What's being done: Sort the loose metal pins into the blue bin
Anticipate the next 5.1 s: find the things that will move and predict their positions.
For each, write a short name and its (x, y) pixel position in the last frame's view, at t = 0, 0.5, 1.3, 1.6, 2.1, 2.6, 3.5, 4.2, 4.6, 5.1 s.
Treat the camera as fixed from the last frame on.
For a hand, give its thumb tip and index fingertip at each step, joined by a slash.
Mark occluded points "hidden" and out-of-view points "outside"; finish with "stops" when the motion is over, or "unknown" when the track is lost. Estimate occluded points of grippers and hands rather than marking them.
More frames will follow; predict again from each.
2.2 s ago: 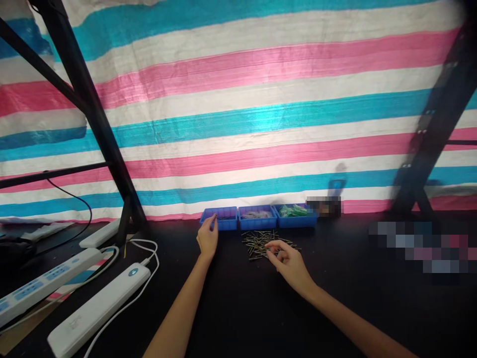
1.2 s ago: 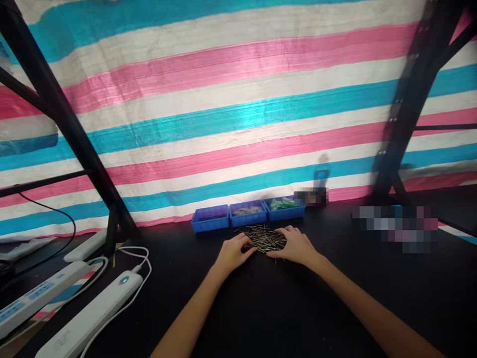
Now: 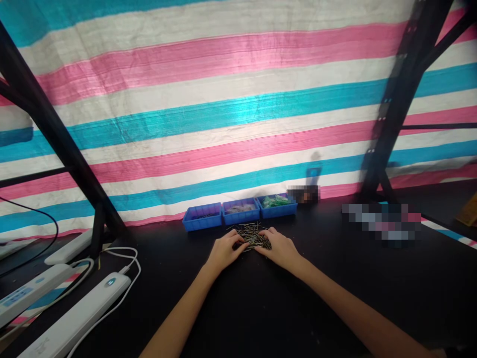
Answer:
small bunch of metal pins: hidden hidden hidden hidden (253, 235) (248, 234) (250, 239) (206, 218) (205, 220) hidden
left hand: (247, 244)/(245, 245) (247, 244)/(245, 244) (247, 244)/(246, 244) (249, 243)/(248, 243) (257, 241)/(256, 236) (248, 234)/(247, 233) (259, 243)/(256, 243) (207, 219)/(205, 216) (202, 218)/(202, 215) (228, 227)/(228, 224)
right hand: (257, 246)/(259, 236) (257, 242)/(258, 240) (257, 239)/(257, 239) (257, 234)/(256, 228) (255, 233)/(251, 230) (251, 239)/(250, 238) (253, 237)/(252, 239) (255, 233)/(253, 235) (252, 236)/(253, 238) (254, 245)/(255, 238)

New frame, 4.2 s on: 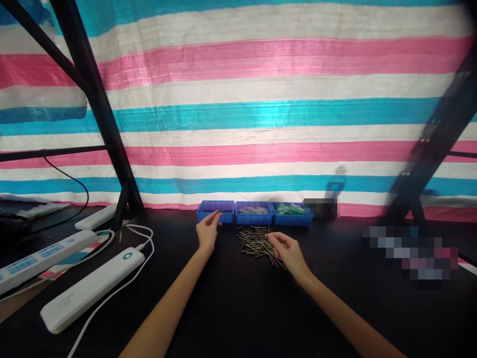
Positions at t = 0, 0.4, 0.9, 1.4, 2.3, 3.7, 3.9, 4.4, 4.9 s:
pile of metal pins: (256, 242) (256, 242) (256, 242) (261, 239) (272, 242) stops
small bunch of metal pins: hidden hidden hidden hidden hidden (263, 241) (264, 240) (259, 238) (254, 231)
left hand: (221, 214)/(219, 211) (216, 212)/(215, 209) (242, 225)/(241, 222) (258, 253)/(260, 253) (258, 253)/(258, 254) (264, 246)/(262, 245) (265, 243)/(263, 242) (260, 238)/(259, 238) (254, 234)/(253, 231)
right hand: (269, 236)/(265, 238) (265, 239)/(265, 241) (265, 249)/(266, 242) (267, 252)/(267, 244) (267, 247)/(267, 248) (267, 239)/(263, 240) (269, 237)/(265, 238) (262, 246)/(260, 251) (269, 238)/(265, 239)

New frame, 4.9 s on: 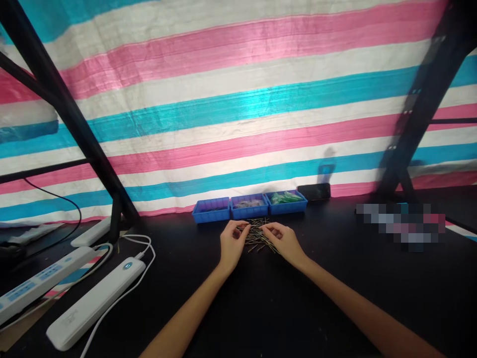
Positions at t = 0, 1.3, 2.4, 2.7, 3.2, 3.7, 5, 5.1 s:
left hand: (249, 227)/(248, 225) (235, 218)/(236, 208) (253, 230)/(251, 235) (260, 232)/(261, 233) (265, 231)/(265, 234) (261, 227)/(263, 230) (262, 232)/(263, 226) (264, 231)/(265, 228)
right hand: (264, 229)/(261, 230) (261, 243)/(261, 232) (265, 236)/(265, 238) (266, 227)/(265, 228) (266, 226)/(265, 223) (263, 229)/(261, 226) (268, 233)/(264, 232) (268, 230)/(264, 227)

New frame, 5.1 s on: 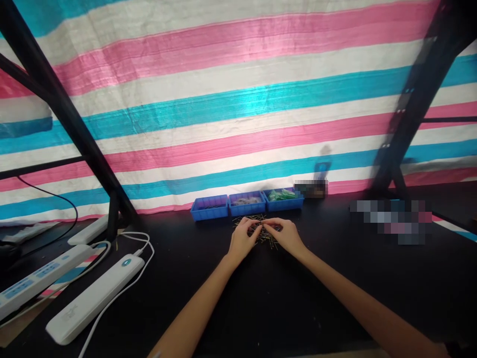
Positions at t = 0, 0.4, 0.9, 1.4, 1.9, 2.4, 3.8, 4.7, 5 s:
small bunch of metal pins: (262, 225) (261, 222) (259, 225) (257, 221) (260, 221) (264, 224) (225, 205) hidden hidden
left hand: (261, 227)/(262, 224) (260, 224)/(261, 223) (260, 226)/(259, 226) (256, 220)/(256, 221) (257, 220)/(258, 222) (264, 226)/(263, 228) (225, 207)/(223, 203) (248, 221)/(251, 221) (259, 238)/(259, 239)
right hand: (265, 226)/(262, 223) (263, 224)/(260, 221) (263, 224)/(261, 220) (261, 227)/(260, 228) (263, 224)/(261, 225) (265, 220)/(263, 222) (266, 221)/(266, 214) (262, 240)/(263, 228) (264, 237)/(262, 235)

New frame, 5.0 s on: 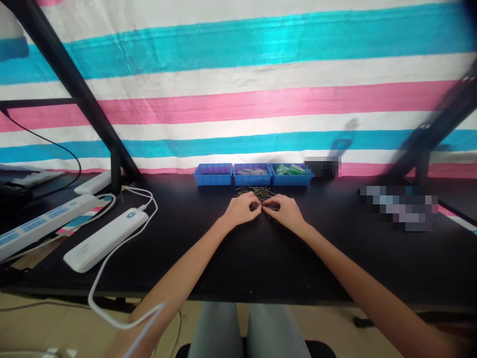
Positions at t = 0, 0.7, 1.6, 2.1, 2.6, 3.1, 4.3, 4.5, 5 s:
small bunch of metal pins: hidden (264, 202) (266, 196) (261, 192) (263, 199) (252, 188) hidden hidden hidden
left hand: (261, 208)/(260, 209) (264, 207)/(262, 208) (266, 198)/(266, 198) (261, 191)/(260, 195) (267, 203)/(264, 202) (253, 189)/(251, 187) (234, 181)/(236, 183) (251, 206)/(243, 207) (257, 208)/(255, 208)
right hand: (266, 208)/(264, 205) (268, 199)/(267, 199) (269, 194)/(268, 193) (262, 200)/(260, 200) (265, 197)/(263, 196) (267, 197)/(264, 194) (258, 217)/(261, 199) (260, 215)/(260, 205) (263, 207)/(261, 207)

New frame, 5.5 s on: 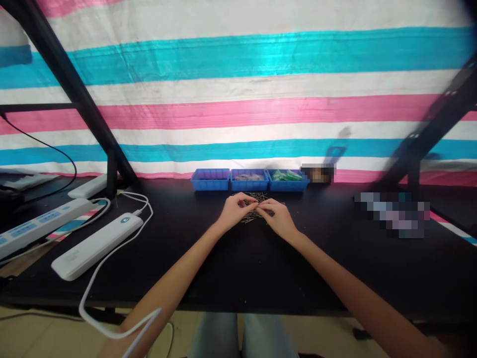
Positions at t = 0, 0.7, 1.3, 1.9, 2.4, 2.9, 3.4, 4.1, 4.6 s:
small bunch of metal pins: (257, 205) (255, 203) (206, 177) hidden hidden hidden hidden hidden hidden
left hand: (258, 204)/(257, 203) (256, 205)/(253, 205) (208, 175)/(208, 175) (230, 181)/(234, 185) (247, 205)/(239, 214) (248, 206)/(239, 214) (248, 206)/(239, 215) (260, 201)/(257, 200) (258, 202)/(257, 201)
right hand: (258, 209)/(254, 211) (259, 202)/(258, 203) (252, 216)/(248, 217) (250, 223)/(245, 222) (252, 223)/(248, 221) (252, 221)/(251, 222) (250, 221)/(249, 222) (262, 202)/(260, 204) (257, 208)/(255, 209)

